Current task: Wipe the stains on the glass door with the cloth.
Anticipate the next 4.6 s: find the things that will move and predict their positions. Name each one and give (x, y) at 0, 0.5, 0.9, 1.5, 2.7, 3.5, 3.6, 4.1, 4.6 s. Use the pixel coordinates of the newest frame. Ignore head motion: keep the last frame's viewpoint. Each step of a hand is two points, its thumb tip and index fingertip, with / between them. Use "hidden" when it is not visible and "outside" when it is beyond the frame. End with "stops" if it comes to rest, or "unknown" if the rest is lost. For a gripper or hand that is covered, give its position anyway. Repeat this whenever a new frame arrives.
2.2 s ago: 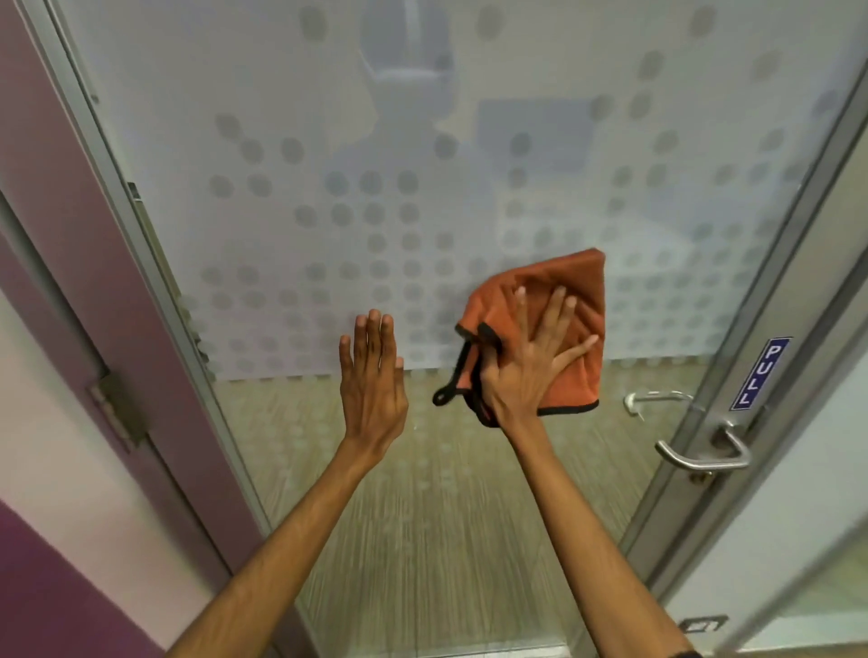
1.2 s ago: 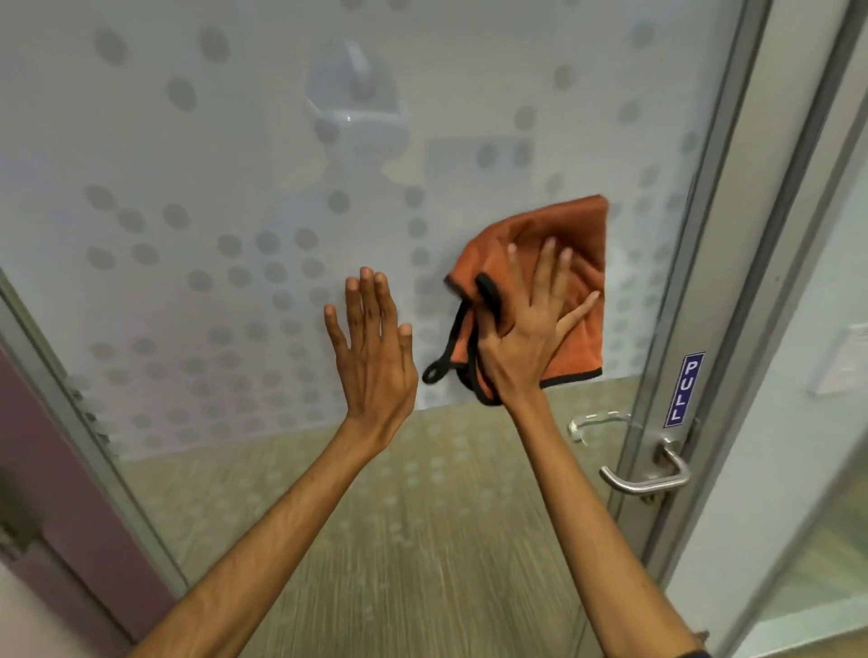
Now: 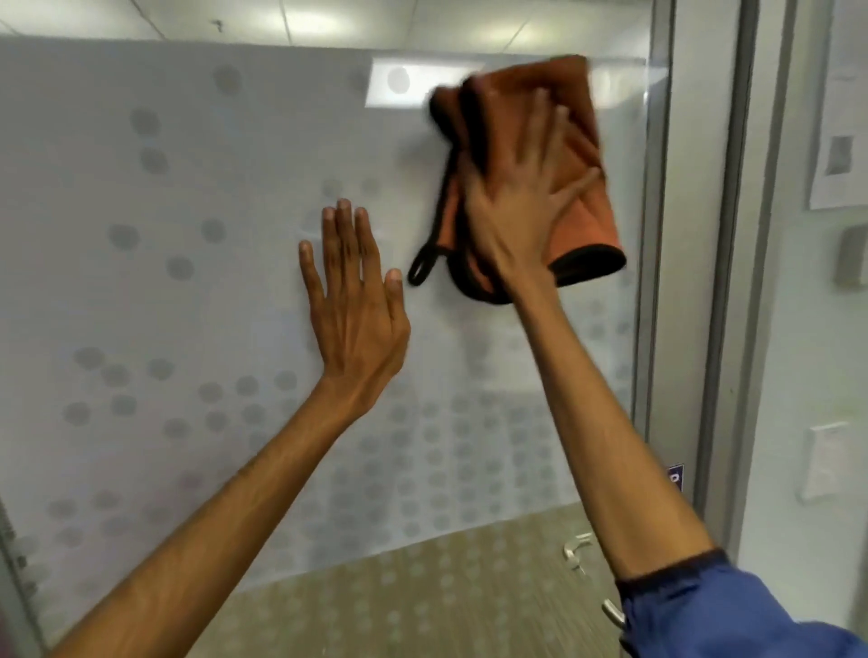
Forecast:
orange cloth with black trim: (523, 176) (438, 164) (453, 109) (199, 138) (113, 181) (228, 409) (239, 287) (295, 261) (402, 481)
left hand: (384, 267)/(350, 212) (258, 241)/(218, 178) (178, 233)/(125, 167) (8, 268)/outside outside (3, 441)/outside (11, 431)/outside (118, 344)/(81, 288) (232, 446)/(210, 394)
right hand: (468, 157)/(512, 98) (371, 158)/(378, 90) (383, 75)/(417, 8) (90, 142)/(87, 60) (20, 200)/outside (171, 450)/(141, 391) (179, 319)/(150, 249) (233, 288)/(215, 213) (357, 508)/(339, 441)

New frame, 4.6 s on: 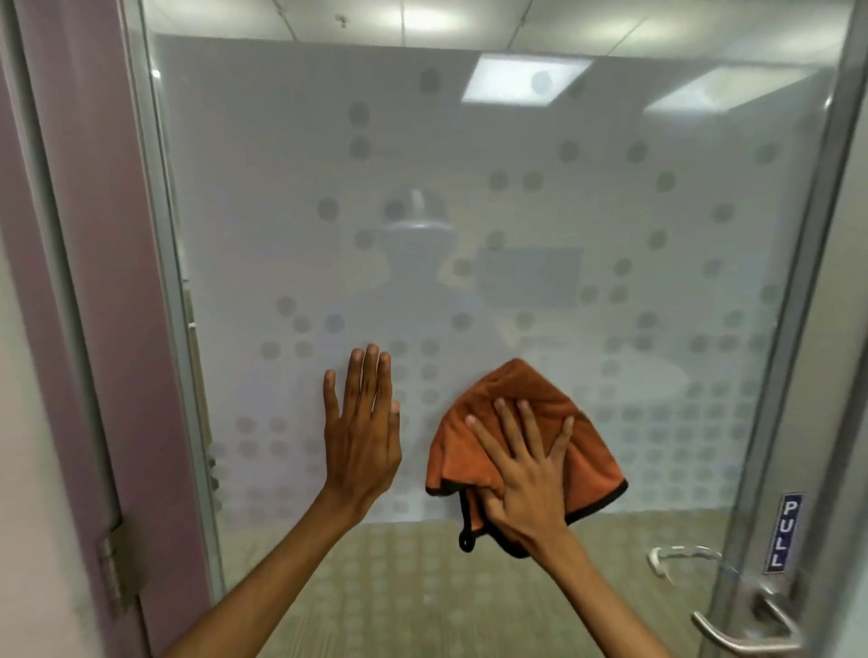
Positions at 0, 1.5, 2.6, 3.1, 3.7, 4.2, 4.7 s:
orange cloth with black trim: (522, 454) (646, 453) (403, 443) (431, 501) (471, 585) (495, 596) (636, 630)
left hand: (385, 397)/(374, 350) (522, 435)/(515, 387) (324, 437)/(302, 390) unknown
right hand: (475, 472)/(470, 409) (592, 431)/(642, 396) (357, 467)/(354, 404) unknown

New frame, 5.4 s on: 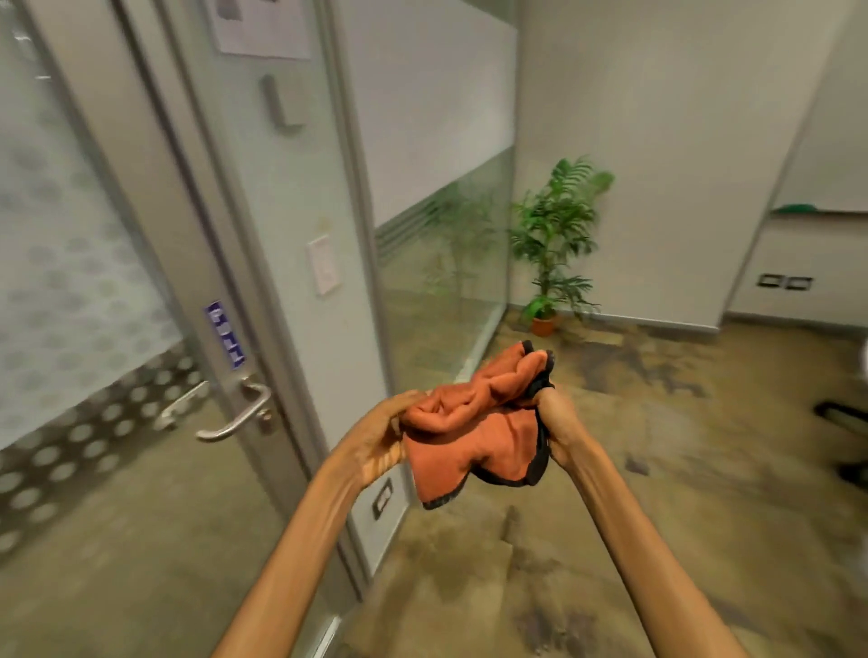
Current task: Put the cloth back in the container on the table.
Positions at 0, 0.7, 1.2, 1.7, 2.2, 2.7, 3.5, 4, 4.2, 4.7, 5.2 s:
orange cloth with black trim: (477, 423) (757, 397) (839, 385) outside outside outside outside outside outside outside outside
left hand: (429, 407)/(444, 403) (694, 385)/(709, 366) (802, 364)/(815, 350) outside outside outside outside outside outside outside outside
right hand: (523, 396)/(507, 379) (861, 398)/(806, 392) outside outside outside outside outside outside outside outside outside

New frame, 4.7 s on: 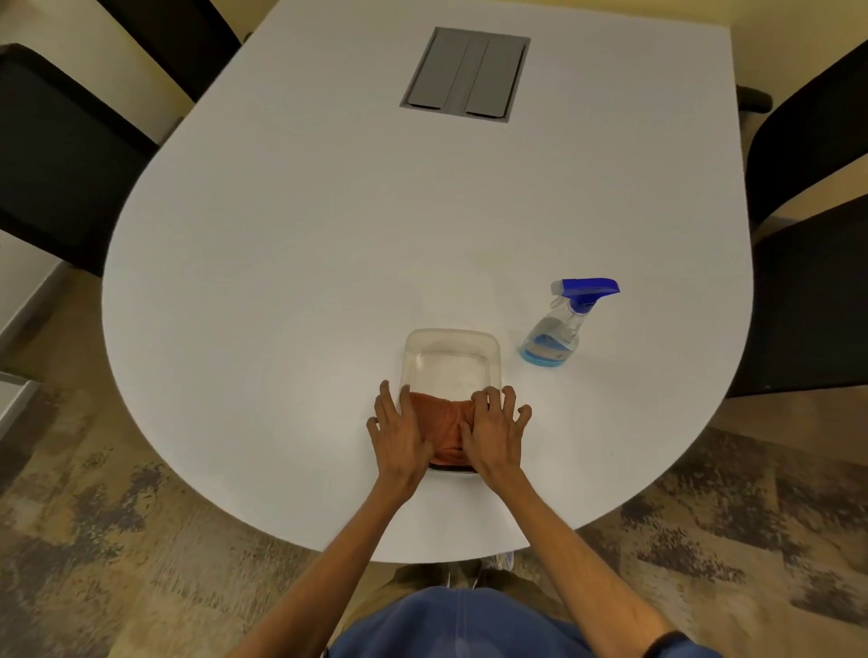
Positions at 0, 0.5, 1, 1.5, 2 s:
clear spray bottle with blue nozzle: (559, 326) (559, 326) (566, 322) (478, 309) (452, 357)
left hand: (427, 433)/(404, 394) (534, 345)/(515, 300) (559, 329)/(549, 302) (472, 317)/(460, 288) (443, 355)/(439, 333)
right hand: (475, 421)/(477, 400) (550, 318)/(608, 305) (556, 293)/(590, 287) (455, 281)/(496, 266) (431, 339)/(461, 321)

